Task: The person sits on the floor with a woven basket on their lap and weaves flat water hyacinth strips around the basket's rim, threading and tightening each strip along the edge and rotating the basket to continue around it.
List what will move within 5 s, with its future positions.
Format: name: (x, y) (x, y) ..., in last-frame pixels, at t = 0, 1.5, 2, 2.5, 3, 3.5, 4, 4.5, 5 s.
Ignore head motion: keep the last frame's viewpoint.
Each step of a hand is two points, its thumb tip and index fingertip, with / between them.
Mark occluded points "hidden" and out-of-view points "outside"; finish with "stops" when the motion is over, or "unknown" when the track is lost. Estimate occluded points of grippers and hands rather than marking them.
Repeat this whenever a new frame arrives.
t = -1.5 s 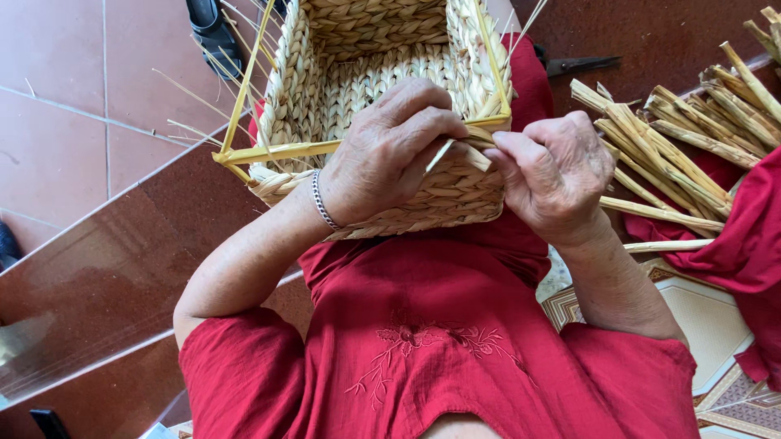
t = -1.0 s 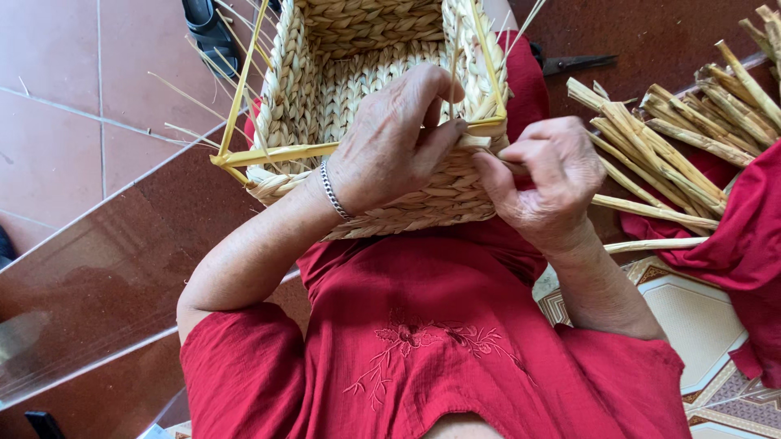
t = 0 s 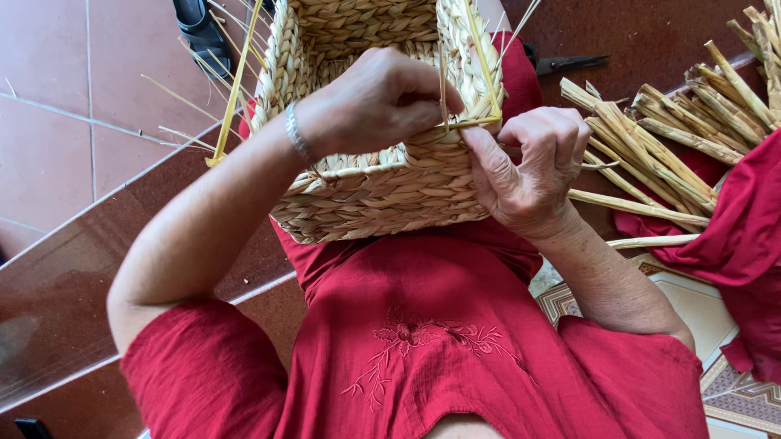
woven rectangular basket: (376, 116) (369, 105) (371, 101) (374, 86) (386, 76) (401, 66) (404, 56) (461, 37) (459, 42)
thin pale water hyacinth strip: (470, 132) (467, 119) (499, 123) (502, 81) (473, 89) stops
left hand: (436, 115)/(454, 108) (448, 130)/(444, 107) (475, 100)/(463, 89) (488, 50)/(467, 45) (257, 125)/(197, 99) (313, 143)/(286, 113) (314, 138)/(290, 107) (281, 73)/(298, 50) (300, 99)/(324, 81)
right hand: (477, 144)/(468, 125) (484, 123)/(506, 110) (483, 123)/(523, 98) (521, 78)/(531, 74) (565, 91)/(600, 78) (526, 121)/(545, 78) (541, 112)/(539, 81) (415, 201)/(448, 121) (429, 123)/(427, 107)

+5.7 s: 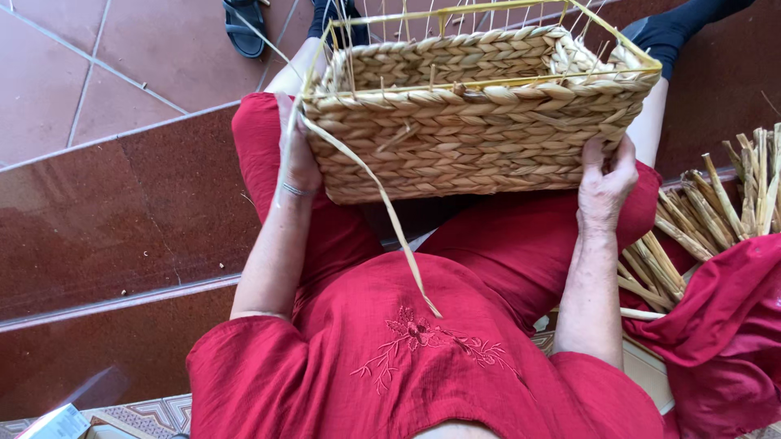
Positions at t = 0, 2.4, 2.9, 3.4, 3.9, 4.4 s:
woven rectangular basket: (473, 112) (475, 81) (469, 96) (463, 110) (458, 123) (422, 122)
left hand: (278, 94)/(321, 78) (339, 66)/(349, 61) unknown

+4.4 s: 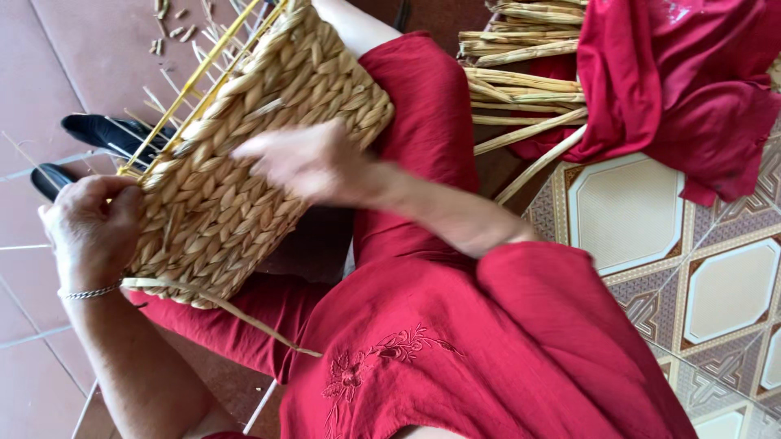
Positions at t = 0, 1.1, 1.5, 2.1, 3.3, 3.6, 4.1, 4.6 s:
woven rectangular basket: (250, 152) (230, 138) (205, 132) (208, 132) (221, 123) (228, 119) (228, 121) (254, 123)
long flat tan water hyacinth strip: hidden (528, 20) (423, 33) (336, 72) (335, 66) (337, 86) (233, 104) (234, 117)
left hand: (131, 194)/(132, 194) (123, 180)/(114, 166) (124, 129)/(113, 121) (197, 104)/(199, 107) (217, 91)/(226, 81) (218, 88)/(219, 90) (213, 123)/(206, 133) (217, 86)/(216, 99)
right hand: (262, 160)/(242, 152) (466, 11)/(460, 4) outside (223, 94)/(180, 88) (210, 96)/(202, 89) (220, 112)/(189, 90) (284, 123)/(249, 87) (275, 143)/(258, 124)

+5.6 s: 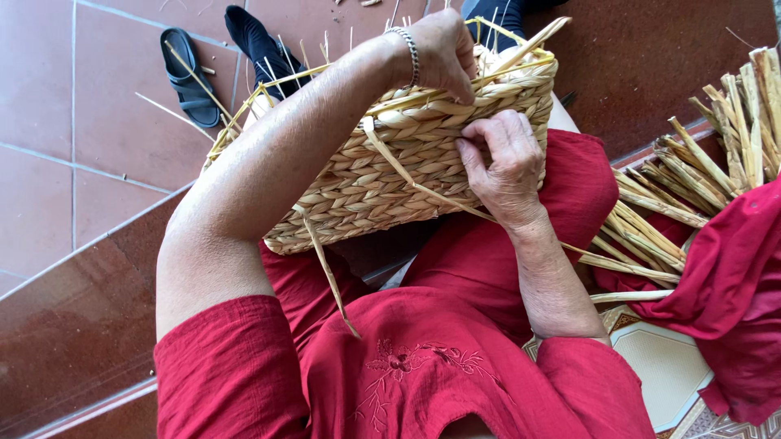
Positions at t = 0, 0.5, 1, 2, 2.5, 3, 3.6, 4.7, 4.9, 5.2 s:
long flat tan water hyacinth strip: (378, 128) (371, 132) (375, 145) (396, 98) (422, 89) (426, 89) (430, 97) (450, 91) (456, 88) (454, 95)
left hand: (467, 100)/(465, 86) (457, 86)/(444, 89) (428, 52)/(427, 58) (375, 140)/(387, 112) (415, 86)/(409, 75) (410, 80)/(407, 90) (406, 84)/(409, 85) (430, 99)/(432, 91) (443, 87)/(430, 94) (438, 83)/(427, 88)
right hand: (461, 139)/(469, 134) (457, 136)/(465, 129) (462, 133)/(469, 126) (450, 140)/(445, 121) (476, 110)/(474, 106) (456, 84)/(465, 85) (472, 90)/(492, 105) (467, 77)/(479, 76) (469, 76)/(483, 74) (464, 79)/(481, 80)

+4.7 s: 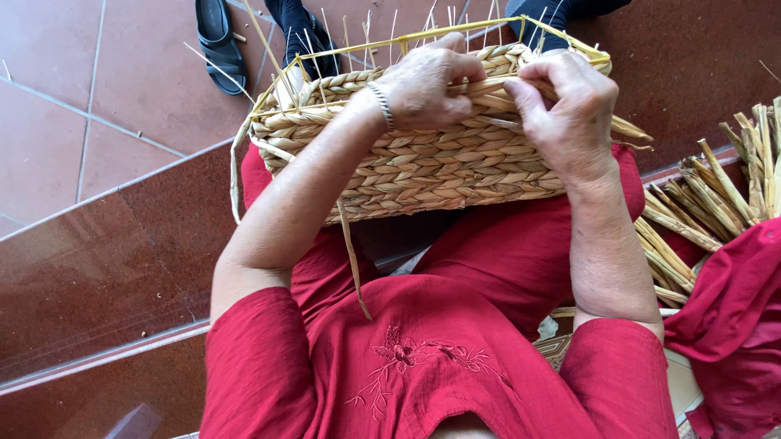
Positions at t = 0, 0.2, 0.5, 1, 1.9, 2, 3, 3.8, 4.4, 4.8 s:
long flat tan water hyacinth strip: (491, 91) (496, 89) (493, 96) (500, 102) (506, 101) (514, 98) (522, 94) (524, 105) (544, 91) (542, 89)
left hand: (469, 97)/(471, 89) (482, 87)/(468, 93) (478, 82)/(466, 85) (483, 90)/(475, 86) (482, 76)/(488, 54) (483, 75)/(500, 59) (503, 95)/(492, 80) (495, 75)/(502, 37) (509, 114)/(515, 89) (511, 92)/(507, 78)
right hand: (511, 79)/(524, 80) (513, 78)/(528, 79) (508, 81)/(525, 84) (523, 88)/(539, 93) (527, 104)/(550, 112) (534, 111)/(553, 110) (538, 83)/(566, 84) (533, 129)/(567, 103) (578, 88)/(595, 82) (557, 84)/(591, 73)

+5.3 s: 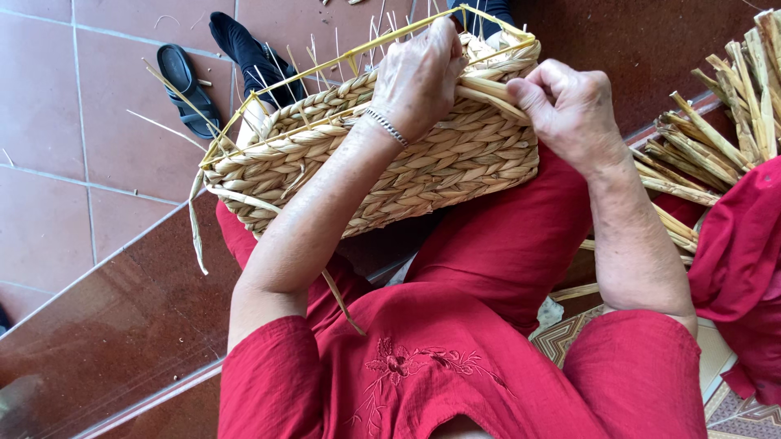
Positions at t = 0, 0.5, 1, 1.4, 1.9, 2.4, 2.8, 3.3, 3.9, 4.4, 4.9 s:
woven rectangular basket: (376, 137) (374, 134) (373, 134) (374, 135) (374, 134) (374, 135) (375, 137) (388, 148) (370, 137) (355, 136) (344, 128)
long flat tan water hyacinth strip: (488, 91) (492, 84) (480, 73) (474, 71) (493, 68) (500, 63) (498, 71) (489, 80) (480, 67) (475, 100) (463, 91)
left hand: (461, 56)/(450, 49) (462, 72)/(471, 60) (469, 60)/(471, 48) (466, 59)/(468, 45) (478, 68)/(481, 63) (474, 65)/(479, 57) (465, 67)/(471, 59) (466, 73)/(468, 60) (204, 179)/(201, 163) (187, 117)/(197, 105) (337, 132)/(333, 116)
right hand: (512, 85)/(528, 95) (505, 95)/(513, 77) (493, 63)/(496, 59) (481, 63)/(491, 67) (489, 86)/(485, 71) (519, 63)/(541, 40) (530, 61)/(545, 74) (520, 60)/(525, 73) (531, 49)/(538, 63) (531, 97)/(537, 108) (521, 91)/(538, 89)

